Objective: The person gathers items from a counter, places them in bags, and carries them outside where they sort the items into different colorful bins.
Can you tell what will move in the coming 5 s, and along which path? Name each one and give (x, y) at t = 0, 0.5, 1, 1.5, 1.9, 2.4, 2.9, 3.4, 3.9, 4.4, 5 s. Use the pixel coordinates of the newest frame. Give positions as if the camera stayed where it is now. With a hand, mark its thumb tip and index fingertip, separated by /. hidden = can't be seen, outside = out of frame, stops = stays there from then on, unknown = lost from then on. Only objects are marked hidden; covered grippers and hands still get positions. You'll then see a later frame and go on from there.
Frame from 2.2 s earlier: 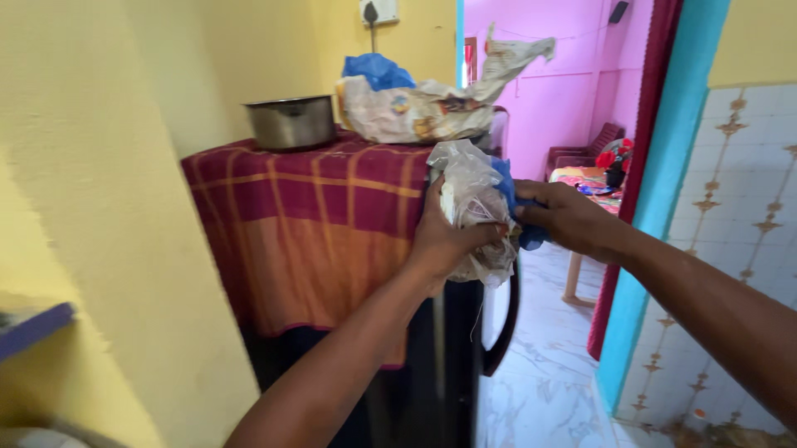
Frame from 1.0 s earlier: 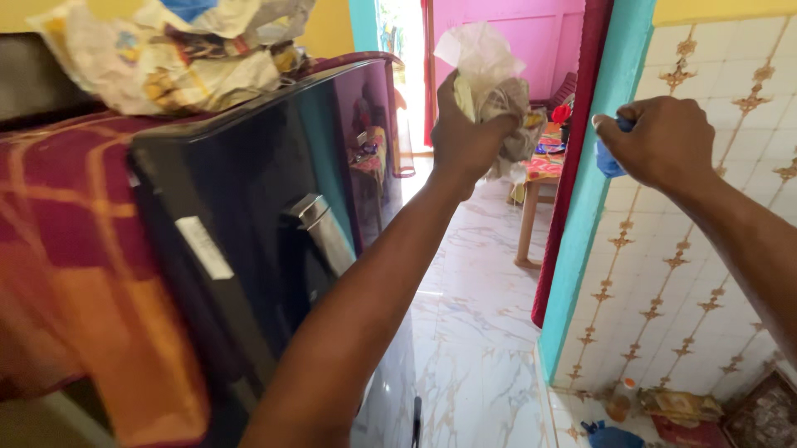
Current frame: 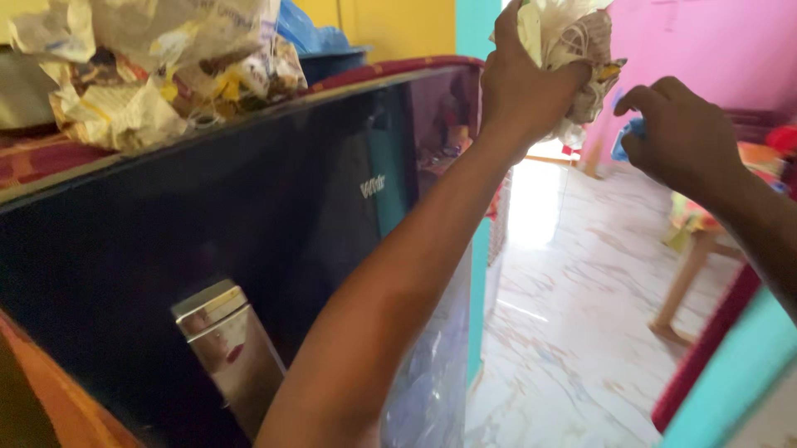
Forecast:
crumpled bundle of paper and plastic wrappers: (573, 56) (498, 15) outside outside outside outside outside outside outside outside outside
small wadded blue plastic bag: (628, 139) (589, 106) (524, 50) (436, 20) (386, 31) (342, 39) hidden hidden hidden hidden hidden
blue plastic carrier bag with white scraps: (306, 30) (306, 30) (306, 30) (306, 30) (306, 30) (306, 30) outside outside outside outside (364, 23)
left hand: (588, 66)/outside (516, 1)/outside outside outside outside outside outside outside outside (324, 6)/outside (326, 13)/outside
right hand: (631, 137)/(624, 114) (592, 102)/(583, 80) (526, 45)/(515, 25) (434, 10)/outside (382, 22)/(356, 2) (349, 46)/(313, 41) (355, 62)/(314, 56) outside outside outside (327, 55)/(319, 51)

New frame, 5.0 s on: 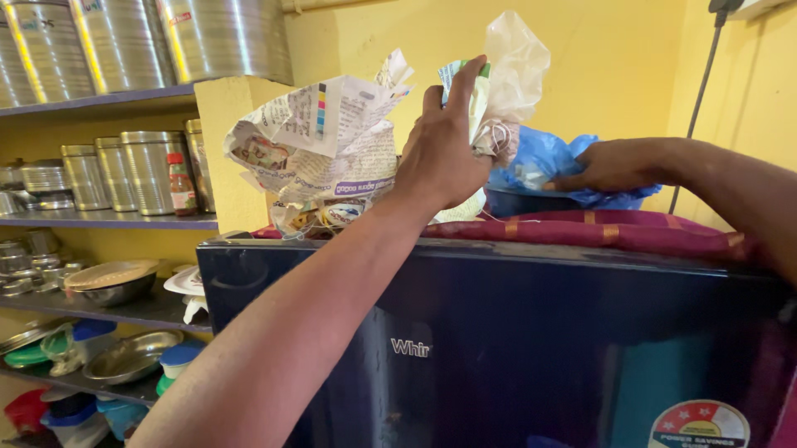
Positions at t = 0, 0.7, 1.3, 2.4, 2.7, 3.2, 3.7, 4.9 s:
crumpled bundle of paper and plastic wrappers: (496, 102) (499, 100) (503, 89) (491, 80) (486, 81) (485, 88) (490, 85) outside
blue plastic carrier bag with white scraps: (560, 168) (565, 158) (624, 80) (727, 197) (713, 84) (696, 202) (731, 166) outside
blue plastic basin: (560, 203) (560, 203) (560, 203) (556, 197) (569, 159) (542, 203) (514, 183) (514, 183)
left hand: (483, 159)/(479, 54) (495, 159)/(481, 52) (490, 147)/(481, 38) (484, 138)/(477, 33) (486, 140)/(472, 33) (478, 143)/(473, 41) (481, 144)/(482, 35) (777, 190)/outside
right hand: (548, 189)/(572, 179) (585, 164)/(582, 137) (656, 47)/(678, 19) (658, 182)/(631, 164) (665, 147)/(654, 110) (648, 189)/(617, 168) (695, 133)/(683, 118) outside

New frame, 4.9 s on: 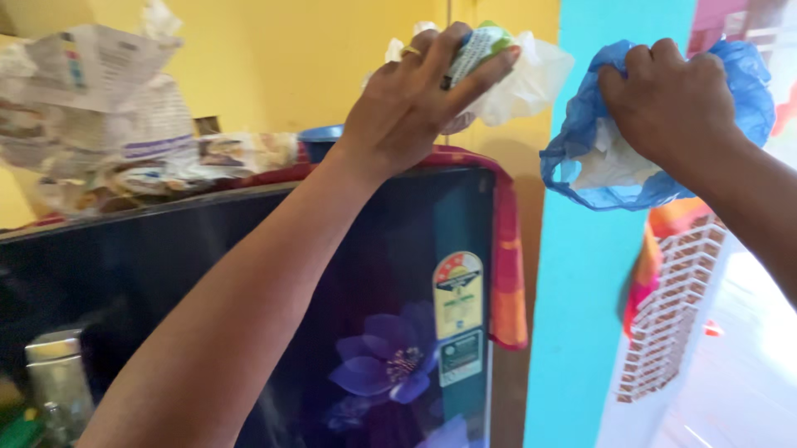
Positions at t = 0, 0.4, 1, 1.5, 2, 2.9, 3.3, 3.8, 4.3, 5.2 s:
crumpled bundle of paper and plastic wrappers: (488, 75) (656, 117) outside outside outside outside outside outside outside outside
blue plastic carrier bag with white scraps: (641, 134) (785, 164) outside outside outside outside outside outside outside outside
left hand: (466, 108)/(513, 53) (604, 145)/(697, 103) (783, 188)/outside outside outside outside outside outside outside outside
right hand: (629, 96)/(628, 83) (760, 116)/(761, 94) outside outside outside outside outside outside outside outside

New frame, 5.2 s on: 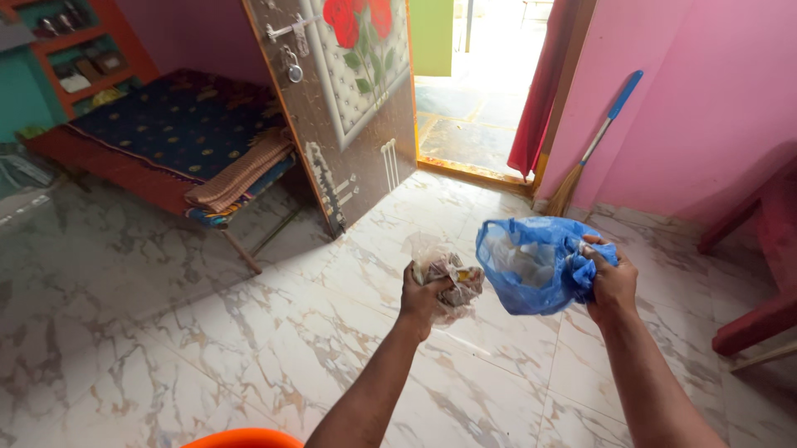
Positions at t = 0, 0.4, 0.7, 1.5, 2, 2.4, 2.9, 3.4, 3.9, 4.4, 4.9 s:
crumpled bundle of paper and plastic wrappers: (447, 279) (450, 199) (449, 136) (410, 70) (429, 31) (449, 11) outside outside outside outside outside
small wadded blue plastic bag: (589, 266) (569, 189) (548, 127) (480, 62) (484, 40) (486, 19) (492, 12) (504, 8) (525, 11) (532, 10) outside
blue plastic carrier bag with white scraps: (530, 264) (522, 192) (510, 132) (455, 67) (463, 48) (469, 16) (474, 4) outside outside outside outside
left hand: (452, 281)/(431, 261) (451, 198)/(435, 184) (452, 134)/(438, 127) (412, 65)/(401, 67) (424, 26)/(426, 23) (445, 6)/(451, 4) outside outside outside outside outside
right hand: (586, 250)/(587, 239) (565, 172)/(566, 164) (547, 112)/(548, 108) (478, 52)/(479, 50) (482, 31)/(482, 30) (482, 13)/(480, 13) (489, 5)/(488, 5) (503, 0)/(506, 0) (524, 1)/(527, 5) outside/(535, 5) outside

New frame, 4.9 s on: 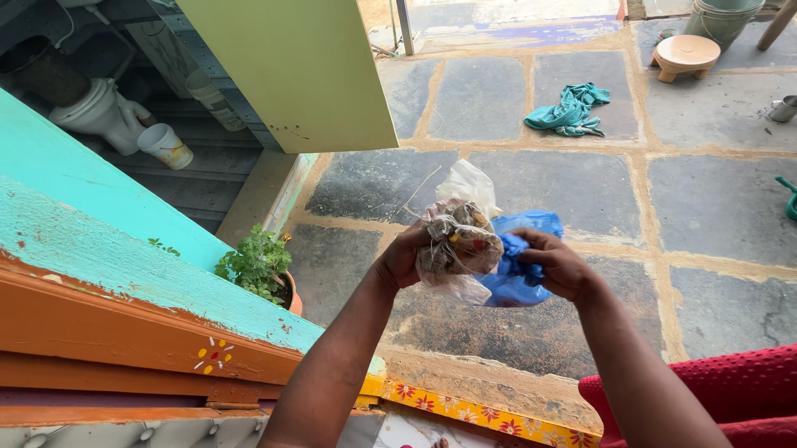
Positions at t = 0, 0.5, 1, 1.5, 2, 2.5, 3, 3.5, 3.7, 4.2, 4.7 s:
crumpled bundle of paper and plastic wrappers: (461, 239) (411, 259) (436, 238) (449, 237) (439, 239) (424, 225) (402, 213) (427, 215) (425, 212) (457, 181) (515, 80)
blue plastic carrier bag with white scraps: (521, 264) (522, 267) (423, 297) (397, 278) (465, 300) (395, 288) (447, 274) (409, 257) (380, 245) (467, 230) (553, 126)
left hand: (441, 222)/(469, 212) (390, 249)/(418, 229) (427, 279)/(413, 188) (430, 261)/(428, 194) (410, 236)/(413, 197) (394, 222)/(400, 183) (373, 214)/(378, 176) (400, 204)/(418, 177) (392, 201)/(423, 175) (432, 172)/(449, 146) (502, 72)/(497, 56)
right hand: (520, 250)/(506, 237) (485, 279)/(513, 239) (481, 220)/(476, 222) (484, 199)/(481, 191) (492, 194)/(491, 191) (468, 249)/(485, 235) (503, 253)/(508, 244) (438, 216)/(437, 200) (441, 217)/(437, 201) (479, 175)/(479, 167) (573, 93)/(570, 89)

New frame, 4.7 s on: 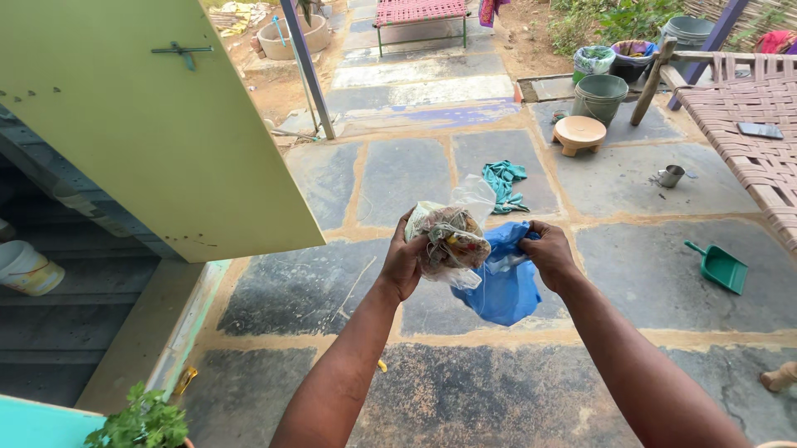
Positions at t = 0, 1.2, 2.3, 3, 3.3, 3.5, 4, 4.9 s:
crumpled bundle of paper and plastic wrappers: (450, 239) (497, 68) (495, 3) outside outside outside outside outside
blue plastic carrier bag with white scraps: (501, 276) (552, 103) (539, 20) outside outside outside outside outside
left hand: (431, 233)/(422, 206) (488, 62)/(477, 56) outside outside outside outside outside outside
right hand: (516, 237)/(512, 233) (572, 79)/(574, 78) (552, 6)/(553, 5) outside outside outside outside outside

